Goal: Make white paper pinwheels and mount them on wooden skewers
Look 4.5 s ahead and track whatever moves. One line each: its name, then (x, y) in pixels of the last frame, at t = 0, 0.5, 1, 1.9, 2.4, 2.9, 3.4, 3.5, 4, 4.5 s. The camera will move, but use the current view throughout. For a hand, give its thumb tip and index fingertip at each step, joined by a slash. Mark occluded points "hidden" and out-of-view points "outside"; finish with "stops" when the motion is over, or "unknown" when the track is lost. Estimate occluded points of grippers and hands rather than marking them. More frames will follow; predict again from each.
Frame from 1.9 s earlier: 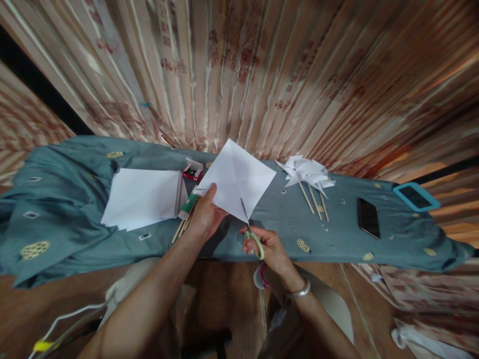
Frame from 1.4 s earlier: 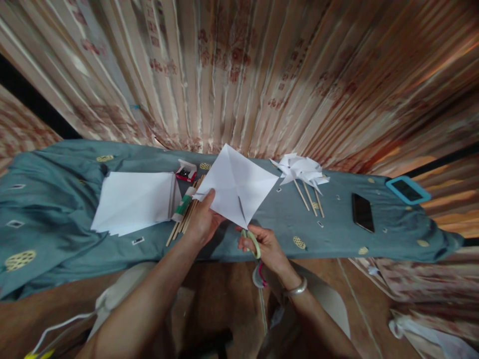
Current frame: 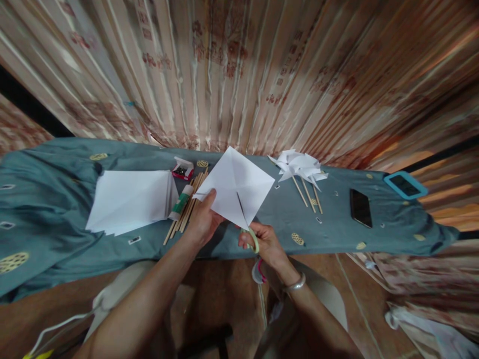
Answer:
creased white paper square: (234, 185) (221, 182) (238, 221) (249, 194) (218, 184) (218, 182) (220, 183) stops
green-handled scissors: (248, 227) (244, 234) (280, 208) (281, 199) (258, 209) (246, 236) stops
left hand: (219, 189)/(225, 186) (204, 182)/(209, 176) (221, 206)/(221, 206) (239, 211)/(245, 199) (208, 187)/(212, 178) (205, 184)/(211, 179) (207, 185)/(211, 180) (208, 185)/(212, 180) stops
right hand: (238, 237)/(235, 237) (247, 249)/(239, 242) (271, 220)/(268, 209) (266, 200)/(266, 202) (253, 211)/(245, 211) (245, 249)/(235, 244) stops

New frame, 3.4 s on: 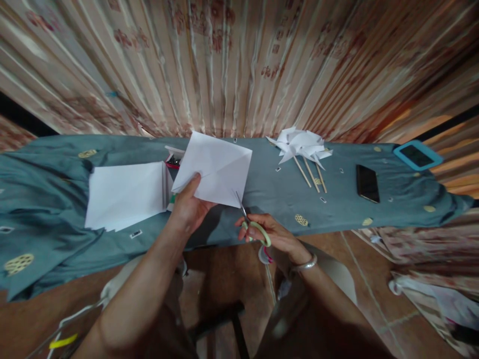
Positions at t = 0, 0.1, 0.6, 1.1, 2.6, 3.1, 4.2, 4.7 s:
creased white paper square: (214, 170) (215, 170) (216, 170) (217, 172) (222, 174) (225, 176) stops
left hand: (200, 173)/(204, 167) (202, 173)/(205, 167) (202, 176)/(208, 168) (204, 175)/(209, 165) (207, 179)/(213, 169) (214, 182)/(217, 172) stops
right hand: (246, 232)/(238, 230) (246, 231)/(238, 230) (245, 232)/(238, 230) (245, 234)/(237, 231) (242, 234)/(237, 230) (243, 232)/(238, 228) (240, 234)/(236, 212) (239, 235)/(237, 206)

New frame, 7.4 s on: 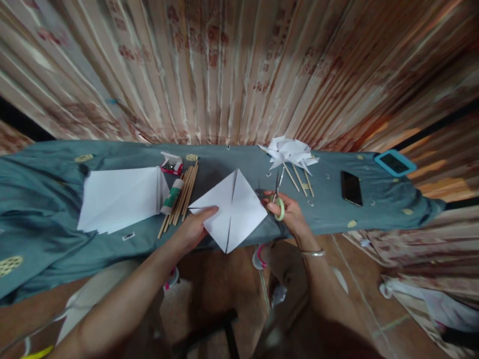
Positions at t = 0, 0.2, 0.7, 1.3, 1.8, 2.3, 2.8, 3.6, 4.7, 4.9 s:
creased white paper square: (231, 209) (237, 220) (231, 193) (221, 199) (196, 176) (210, 183) stops
green-handled scissors: (276, 195) (267, 202) (264, 194) (251, 197) (241, 226) stops
left hand: (218, 208)/(219, 205) (230, 215)/(230, 214) (203, 186)/(226, 187) (223, 199)/(221, 187) (186, 178)/(191, 171) (200, 182)/(207, 177) (199, 182)/(208, 178) (201, 182)/(205, 173) (196, 184)/(200, 172) (196, 184)/(201, 173)
right hand: (266, 205)/(264, 196) (257, 215)/(256, 205) (250, 197)/(252, 197) (239, 199)/(240, 202) (242, 231)/(230, 234) (240, 235)/(227, 234) (240, 239)/(227, 235) (240, 241)/(229, 238) (235, 241)/(230, 238) (235, 242)/(230, 237)

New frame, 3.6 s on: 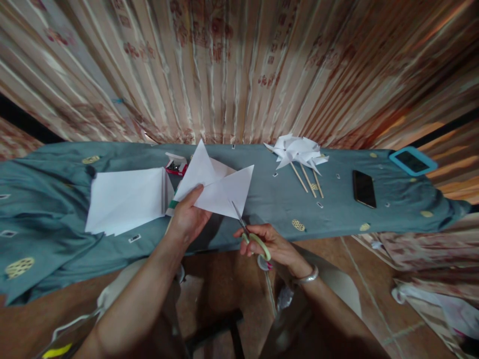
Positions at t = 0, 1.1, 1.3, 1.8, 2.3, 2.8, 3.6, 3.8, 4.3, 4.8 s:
creased white paper square: (216, 182) (212, 183) (213, 183) (217, 184) (215, 183) (216, 181) (222, 185) (224, 187) stops
left hand: (206, 184)/(210, 175) (200, 187)/(205, 174) (200, 187)/(206, 175) (204, 187)/(210, 176) (203, 187)/(208, 174) (203, 187)/(209, 176) (209, 189)/(214, 180) (213, 191)/(218, 184) (216, 192)/(222, 185) (217, 191)/(222, 184)

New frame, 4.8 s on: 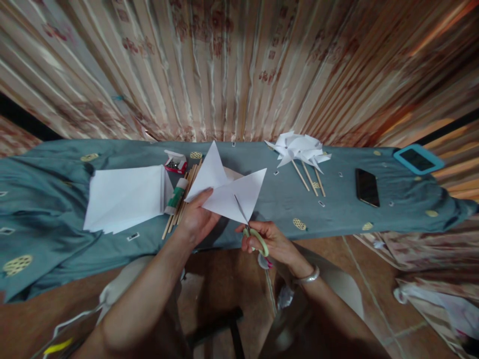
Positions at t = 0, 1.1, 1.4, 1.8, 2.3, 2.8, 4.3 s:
creased white paper square: (227, 185) (231, 188) (231, 187) (232, 187) (234, 188) (219, 182) (231, 201)
green-handled scissors: (249, 227) (250, 226) (250, 226) (251, 225) (252, 225) (252, 240) (276, 197)
left hand: (216, 189)/(221, 182) (220, 192)/(226, 187) (220, 191)/(226, 187) (222, 191)/(226, 187) (223, 192)/(229, 189) (207, 187)/(214, 180) (231, 215)/(230, 195)
right hand: (246, 241)/(237, 236) (243, 237)/(237, 234) (241, 239)/(238, 234) (241, 238)/(238, 233) (241, 237)/(239, 235) (251, 250)/(246, 250) (277, 205)/(283, 191)

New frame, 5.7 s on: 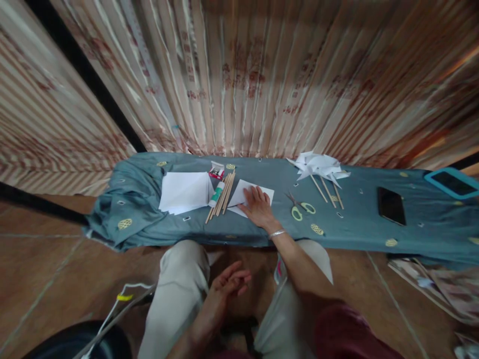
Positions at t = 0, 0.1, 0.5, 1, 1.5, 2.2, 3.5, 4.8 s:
green and white glue stick: (216, 194) (216, 194) (216, 194) (218, 188) (218, 185) (271, 191) (263, 193) (262, 192)
left hand: (241, 275)/(242, 263) (241, 280)/(242, 267) (251, 275)/(250, 261) (229, 205)/(229, 194) (230, 189)/(225, 175) (273, 190)/(267, 182) (255, 211)/(257, 206) (256, 210)/(257, 207)
right hand: (239, 205)/(245, 189) (239, 206)/(244, 191) (250, 201)/(254, 189) (257, 208)/(255, 196) (253, 208)/(249, 195) (285, 190)/(285, 189) (254, 193)/(257, 193) (253, 195)/(257, 198)

